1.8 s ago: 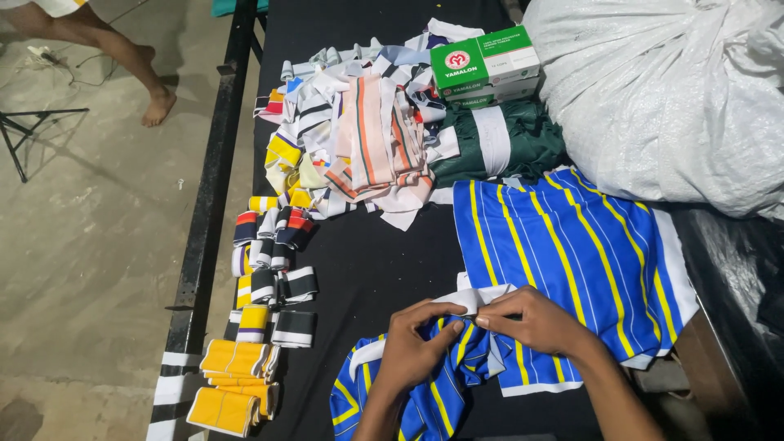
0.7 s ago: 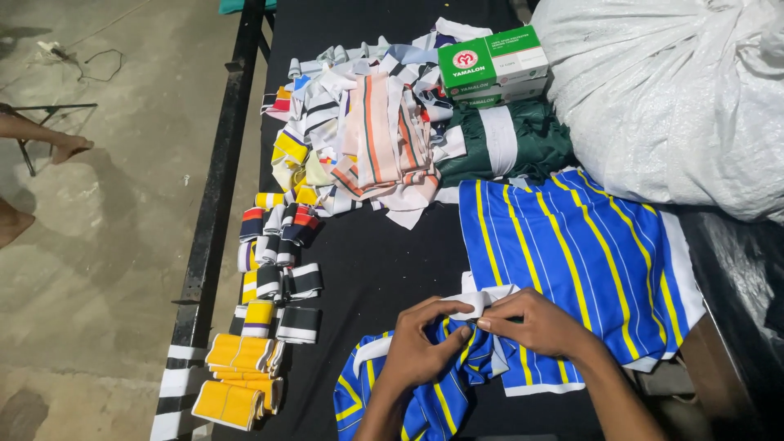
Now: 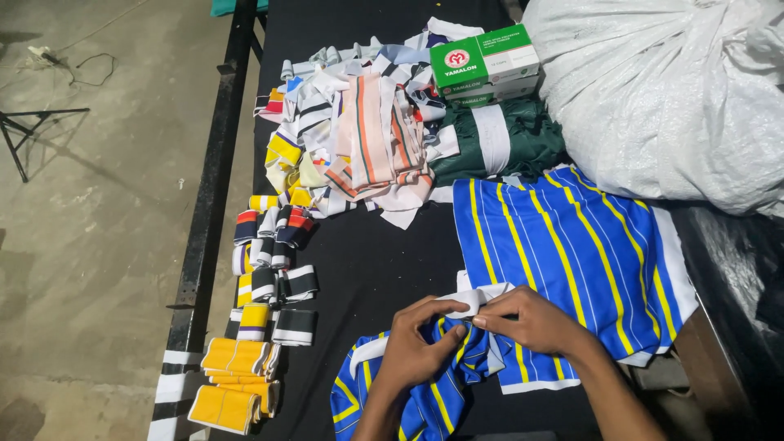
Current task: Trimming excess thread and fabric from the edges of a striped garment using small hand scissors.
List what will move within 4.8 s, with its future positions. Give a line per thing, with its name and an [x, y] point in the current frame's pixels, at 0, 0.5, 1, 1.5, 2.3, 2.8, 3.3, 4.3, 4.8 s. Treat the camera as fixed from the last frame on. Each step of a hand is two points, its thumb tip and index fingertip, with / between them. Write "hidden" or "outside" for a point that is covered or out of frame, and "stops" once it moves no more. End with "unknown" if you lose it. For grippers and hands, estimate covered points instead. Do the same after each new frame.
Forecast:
small red-handled thread scissors: [486, 318] [487, 317] [487, 317] [486, 317] [487, 317] [487, 314] [493, 308] [511, 307] [504, 313]
left hand: [466, 325]/[468, 308] [465, 324]/[467, 307] [464, 324]/[468, 306] [469, 325]/[470, 307] [467, 324]/[471, 304] [453, 314]/[463, 310] [458, 321]/[451, 280] [463, 321]/[458, 271] [454, 316]/[446, 325]
right hand: [475, 323]/[483, 341] [475, 322]/[496, 340] [474, 321]/[501, 338] [474, 322]/[495, 342] [475, 322]/[469, 332] [481, 322]/[464, 312] [467, 317]/[458, 291] [485, 316]/[482, 316] [478, 329]/[480, 327]

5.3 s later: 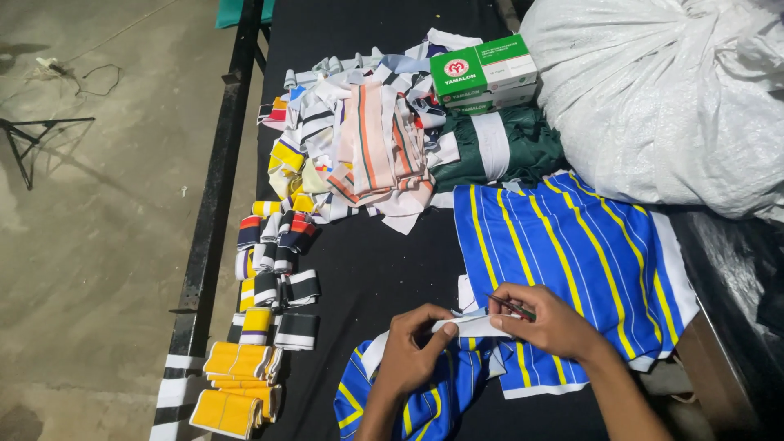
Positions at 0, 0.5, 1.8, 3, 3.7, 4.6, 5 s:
small red-handled thread scissors: [511, 306] [509, 297] [509, 298] [502, 318] [495, 319] stops
left hand: [453, 323]/[455, 326] [450, 312]/[444, 311] [462, 336]/[467, 319] [462, 322]/[465, 311] stops
right hand: [488, 319]/[491, 322] [486, 305]/[486, 309] [487, 298]/[481, 295] [485, 328]/[474, 315] [484, 324]/[472, 317] [484, 325]/[473, 319] [478, 325]/[465, 323]

